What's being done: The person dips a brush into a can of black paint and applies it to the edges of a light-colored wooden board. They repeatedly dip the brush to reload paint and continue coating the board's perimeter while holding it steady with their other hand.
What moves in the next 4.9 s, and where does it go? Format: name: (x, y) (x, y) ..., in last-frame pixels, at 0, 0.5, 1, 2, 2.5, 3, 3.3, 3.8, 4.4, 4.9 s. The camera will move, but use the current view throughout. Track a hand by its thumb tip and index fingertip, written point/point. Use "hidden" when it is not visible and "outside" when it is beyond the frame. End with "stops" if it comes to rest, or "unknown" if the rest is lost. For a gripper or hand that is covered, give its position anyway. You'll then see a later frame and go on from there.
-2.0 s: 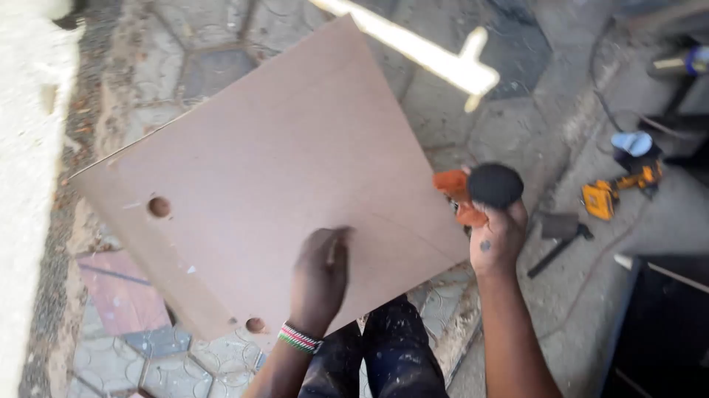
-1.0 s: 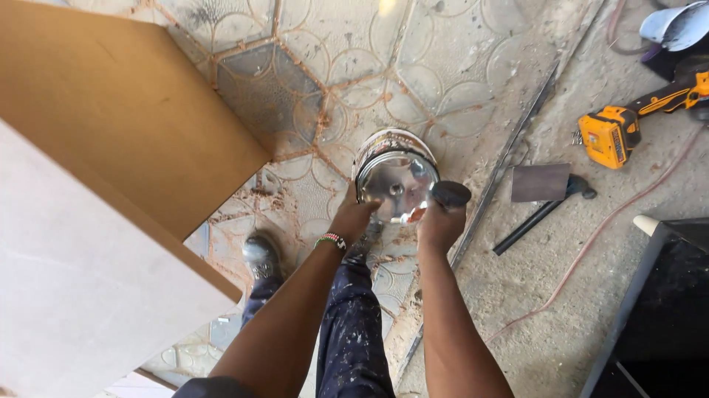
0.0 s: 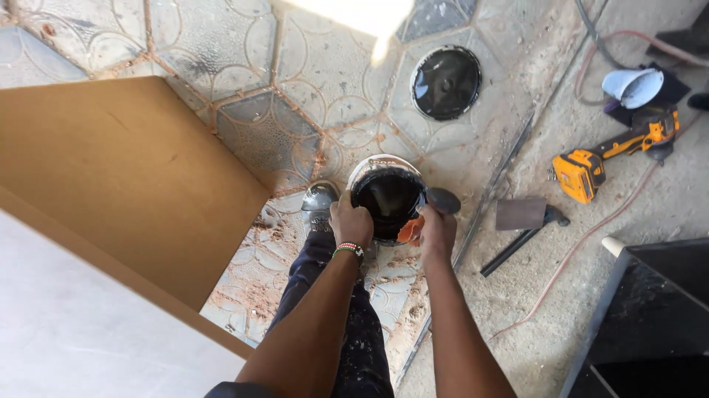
black sponge pad with orange cloth: (435, 207) (400, 89) (351, 90) (364, 76) (349, 93) (337, 57) (343, 60) (340, 98) (362, 95) (360, 105)
can of black paint: (387, 199) (343, 91) (337, 61) stops
left hand: (356, 212)/(350, 191) (324, 139)/(317, 117) (346, 154)/(347, 143) (335, 134)/(324, 128) (334, 126)/(332, 123) (323, 130)/(325, 122) (318, 132)/(320, 122) (319, 132)/(329, 121) (302, 146)/(322, 128) (311, 143)/(337, 127)
right hand: (420, 210)/(420, 212) (379, 103)/(387, 100) (346, 85)/(359, 70) (363, 57)/(362, 61) (347, 81)/(344, 83) (335, 63)/(344, 68) (335, 50)/(350, 76) (335, 92)/(335, 94) (360, 84)/(366, 92) (364, 116)/(371, 112)

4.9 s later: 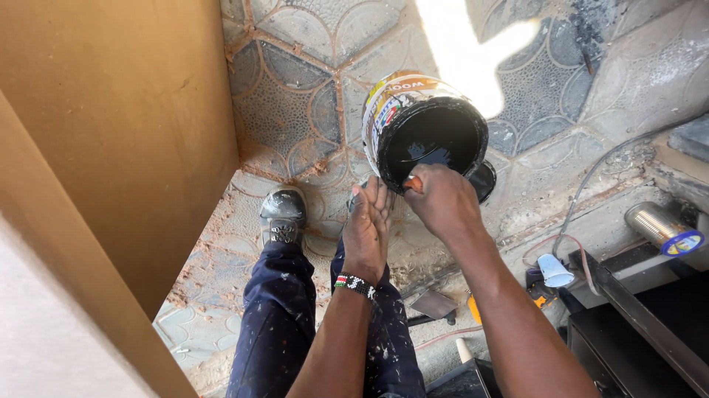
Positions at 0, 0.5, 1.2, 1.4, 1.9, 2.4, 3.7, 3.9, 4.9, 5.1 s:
black sponge pad with orange cloth: (412, 184) (410, 188) (415, 196) (428, 212) (446, 217) (441, 241) (433, 137) (433, 127) (426, 160) (424, 154)
left hand: (352, 191)/(371, 178) (343, 189)/(377, 178) (356, 181)/(376, 171) (359, 182)/(372, 168) (405, 243)/(399, 229) (433, 266)/(414, 225) (418, 232)/(398, 199) (418, 230)/(398, 201) (421, 232)/(406, 254) (402, 220)/(407, 259)
right hand: (409, 197)/(417, 198) (408, 191)/(405, 193) (423, 199)/(416, 188) (440, 205)/(430, 203) (452, 217)/(450, 198) (442, 257)/(452, 246) (428, 147)/(433, 135) (431, 129)/(423, 132) (431, 147)/(423, 148) (434, 141)/(429, 146)

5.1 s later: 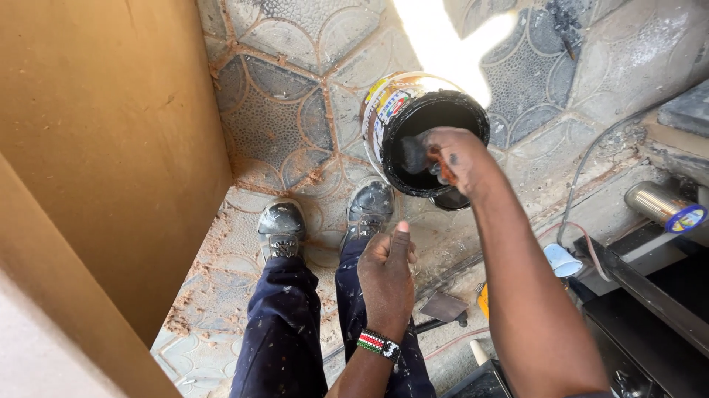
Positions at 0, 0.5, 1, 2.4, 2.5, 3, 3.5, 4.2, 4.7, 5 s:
black sponge pad with orange cloth: (419, 156) (429, 163) (424, 176) (103, 381) hidden hidden hidden hidden (254, 371) hidden
light wooden board with two round holes: (44, 337) (44, 337) (44, 337) outside outside outside outside outside outside outside
left hand: (403, 225)/(413, 264) (408, 228)/(409, 251) (448, 278)/(431, 335) unknown
right hand: (428, 142)/(422, 148) (430, 146)/(435, 157) (435, 149)/(420, 153) (102, 356)/(143, 331) unknown

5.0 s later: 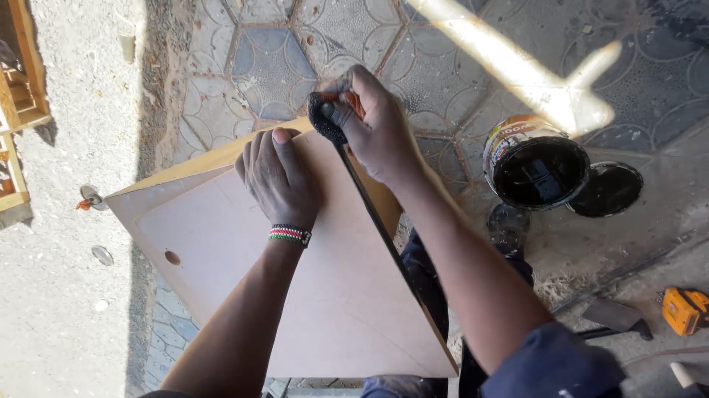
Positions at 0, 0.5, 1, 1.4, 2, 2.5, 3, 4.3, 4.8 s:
black sponge pad with orange cloth: (331, 115) (360, 176) (432, 289) (401, 218) (489, 319) (432, 171) (451, 258) (531, 246) (529, 229)
light wooden board with two round holes: (297, 271) (289, 266) (285, 259) (283, 234) (287, 241) (292, 251) (281, 248) (346, 267) (346, 267)
left hand: (274, 138)/(293, 149) (274, 138)/(296, 148) (270, 136)/(295, 136) (341, 230)/(306, 204) (347, 227)/(299, 207) (348, 226)/(300, 206) (349, 227)/(298, 206) (428, 311)/(433, 303) (483, 341)/(474, 331)
right hand: (325, 99)/(324, 99) (358, 162)/(384, 177) (436, 299)/(434, 292) (425, 237)/(418, 228) (495, 319)/(481, 289) (426, 162)/(420, 157) (447, 252)/(455, 228) (542, 224)/(513, 217) (541, 220)/(534, 213)

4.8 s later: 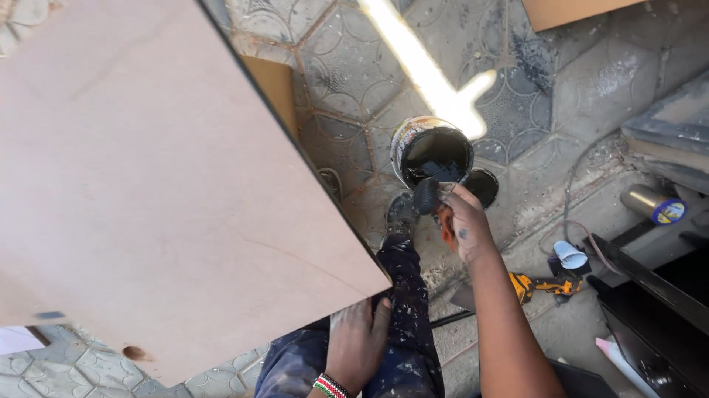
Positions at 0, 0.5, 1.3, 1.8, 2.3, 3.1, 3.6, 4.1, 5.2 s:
black sponge pad with orange cloth: (431, 202) (431, 152) (431, 166) (417, 169) (415, 174) (417, 175) (370, 227) (410, 267) (381, 173)
light wooden board with two round holes: (166, 193) (166, 193) (166, 193) (166, 193) (166, 193) (166, 193) (147, 197) (146, 207) (169, 213)
left hand: (387, 305)/(379, 298) (414, 237)/(400, 205) (412, 228)/(398, 205) (416, 236)/(405, 216) (414, 236)/(405, 217) (442, 264)/(438, 273) (271, 202)/(244, 253) (276, 196)/(241, 246) (282, 195)/(247, 240)
right hand: (442, 194)/(436, 188) (429, 155)/(431, 147) (441, 157)/(434, 159) (420, 162)/(415, 162) (417, 168)/(416, 172) (417, 176)/(421, 178) (369, 233)/(367, 219) (412, 265)/(415, 256) (388, 158)/(385, 158)

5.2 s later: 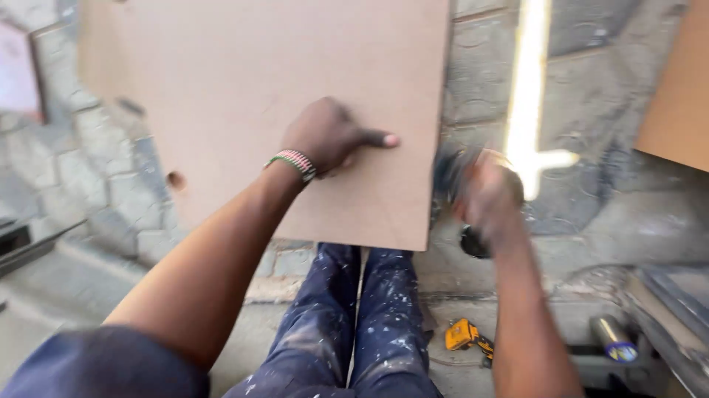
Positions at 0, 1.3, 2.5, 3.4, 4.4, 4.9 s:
black sponge pad with orange cloth: (452, 177) (467, 8) (439, 241) outside (450, 189) (487, 40)
light wooden board with two round holes: (288, 94) (265, 61) (288, 54) (274, 59) (280, 64) (277, 70)
left hand: (400, 145)/(343, 160) (400, 143)/(342, 164) (386, 135)/(339, 154) (399, 135)/(336, 160) (397, 136)/(343, 155) outside
right hand: (468, 170)/(464, 168) outside (443, 247)/(445, 236) outside (456, 181)/(446, 167) (479, 40)/(499, 43)

